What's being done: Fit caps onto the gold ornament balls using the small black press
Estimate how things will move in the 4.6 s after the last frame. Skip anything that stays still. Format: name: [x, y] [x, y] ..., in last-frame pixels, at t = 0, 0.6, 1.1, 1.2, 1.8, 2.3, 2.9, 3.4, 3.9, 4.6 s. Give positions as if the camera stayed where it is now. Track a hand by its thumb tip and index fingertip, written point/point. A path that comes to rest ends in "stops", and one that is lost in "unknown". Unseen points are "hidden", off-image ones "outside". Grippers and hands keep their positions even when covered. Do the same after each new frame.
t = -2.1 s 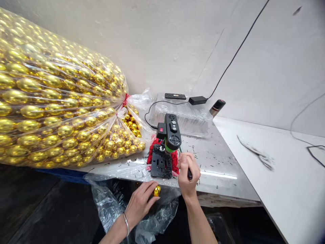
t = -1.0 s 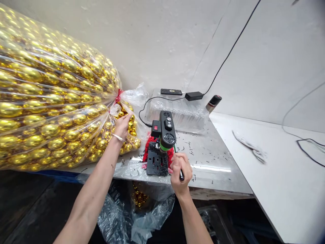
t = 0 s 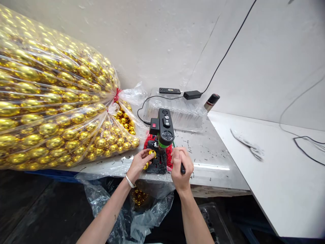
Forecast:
black press lever handle: [182, 168] [181, 169] [173, 174] [173, 175] [183, 166] [180, 170] [179, 172] [178, 173] [177, 174] [180, 172]
gold ornament ball: [146, 165] hidden hidden hidden hidden [136, 208] [151, 158] [156, 156] stops
left hand: [155, 154]/[152, 151] [158, 159]/[156, 152] [159, 160]/[157, 152] [159, 160]/[157, 152] [157, 162]/[154, 155] [142, 193]/[145, 195] [151, 156]/[152, 155] [158, 159]/[157, 153] [160, 160]/[159, 153] [161, 159]/[159, 153]
right hand: [176, 154]/[173, 165] [176, 156]/[171, 164] [171, 165]/[166, 169] [171, 166]/[166, 170] [177, 154]/[173, 165] [175, 157]/[171, 167] [174, 159]/[170, 168] [173, 160]/[169, 168] [172, 163]/[168, 168] [175, 160]/[170, 168]

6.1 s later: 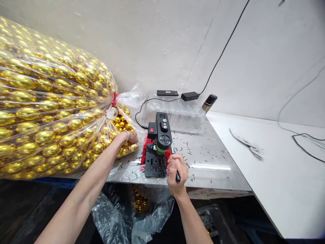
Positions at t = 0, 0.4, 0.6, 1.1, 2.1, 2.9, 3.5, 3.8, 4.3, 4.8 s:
gold ornament ball: hidden hidden [130, 125] [148, 157] [157, 159] [157, 159] [151, 206] hidden hidden hidden
gold ornament ball: hidden hidden [124, 134] [142, 166] hidden hidden [145, 191] [148, 160] [154, 157] [157, 161]
left hand: [138, 138]/[137, 136] [136, 125]/[135, 127] [128, 125]/[131, 124] [151, 157]/[150, 153] [160, 162]/[157, 156] [159, 162]/[157, 156] [146, 183]/[149, 180] [152, 160]/[153, 160] [156, 159]/[154, 153] [158, 164]/[157, 156]

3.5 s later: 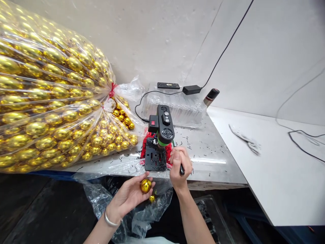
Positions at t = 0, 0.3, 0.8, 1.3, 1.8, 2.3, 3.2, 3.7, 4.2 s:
black press lever handle: [181, 169] [181, 169] [180, 170] [180, 172] [173, 174] [185, 167] [183, 157] stops
clear plastic collection bag: [131, 211] [131, 211] [131, 211] [131, 211] [131, 211] [131, 211] [132, 208] [133, 204] [143, 208]
gold ornament ball: [146, 185] [148, 155] [154, 152] [157, 155] [157, 155] [156, 153] hidden hidden hidden
left hand: [147, 177]/[150, 174] [152, 154]/[153, 154] [156, 154]/[154, 147] [157, 158]/[157, 150] [158, 157]/[156, 150] [157, 156]/[155, 149] [155, 234]/[157, 223] outside [142, 204]/[140, 197]
right hand: [177, 155]/[171, 165] [176, 156]/[171, 165] [175, 156]/[171, 165] [174, 158]/[169, 165] [172, 164]/[166, 168] [178, 153]/[174, 164] [177, 184]/[177, 190] unknown

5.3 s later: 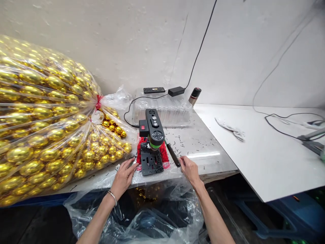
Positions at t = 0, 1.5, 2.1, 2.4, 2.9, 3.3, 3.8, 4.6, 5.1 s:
black press lever handle: [174, 156] [174, 156] [174, 156] [174, 156] [174, 156] [174, 156] [173, 168] [167, 168] [176, 161]
gold ornament ball: hidden hidden [126, 133] [120, 127] [144, 159] [150, 157] [153, 157] [153, 156] [155, 203]
gold ornament ball: hidden hidden hidden [113, 134] [138, 170] hidden hidden hidden [143, 208]
left hand: [135, 168]/[139, 163] [128, 135]/[126, 135] [128, 136]/[130, 132] [121, 125]/[124, 122] [146, 159]/[145, 156] [152, 160]/[150, 152] [155, 160]/[152, 154] [155, 159]/[152, 154] [150, 190]/[153, 196]
right hand: [182, 158]/[181, 160] [171, 160]/[168, 157] [170, 161]/[168, 158] [170, 162]/[168, 159] [172, 164]/[170, 159] [175, 167]/[171, 163] [167, 163]/[164, 166] [165, 171]/[160, 172] [169, 152]/[164, 156]

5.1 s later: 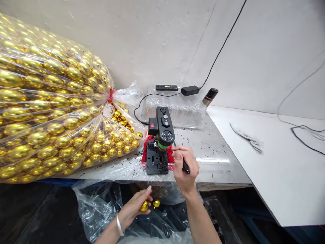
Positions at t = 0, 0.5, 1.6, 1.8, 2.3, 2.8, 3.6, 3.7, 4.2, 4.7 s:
black press lever handle: [185, 166] [184, 169] [183, 171] [183, 171] [175, 175] [183, 170] stops
gold ornament ball: [144, 206] [148, 159] [156, 155] [159, 156] [159, 156] [158, 157] hidden hidden hidden hidden
gold ornament ball: hidden hidden hidden hidden hidden hidden hidden hidden [136, 131] [150, 153]
gold ornament ball: hidden hidden hidden hidden hidden hidden hidden hidden [129, 140] [144, 160]
left hand: [152, 190]/[155, 196] [153, 159]/[151, 154] [158, 157]/[157, 151] [160, 158]/[159, 153] [160, 158]/[160, 154] [160, 158]/[159, 152] [142, 133]/[136, 135] [143, 135]/[137, 134] [135, 130]/[137, 130] [150, 151]/[150, 146]
right hand: [178, 155]/[172, 158] [176, 157]/[170, 160] [175, 158]/[170, 161] [174, 160]/[171, 163] [173, 166]/[167, 168] [178, 157]/[173, 167] [177, 157]/[171, 165] [177, 157]/[171, 164] [177, 158]/[172, 166] [177, 157]/[172, 167]

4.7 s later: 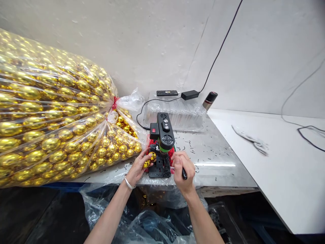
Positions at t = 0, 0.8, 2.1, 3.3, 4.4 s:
gold ornament ball: [152, 157] [160, 160] [161, 194] hidden hidden
gold ornament ball: [146, 163] hidden [147, 203] [160, 159] [159, 162]
left hand: [152, 154]/[152, 149] [162, 162]/[161, 156] [153, 182]/[158, 191] [162, 162]/[161, 155] [162, 166]/[160, 158]

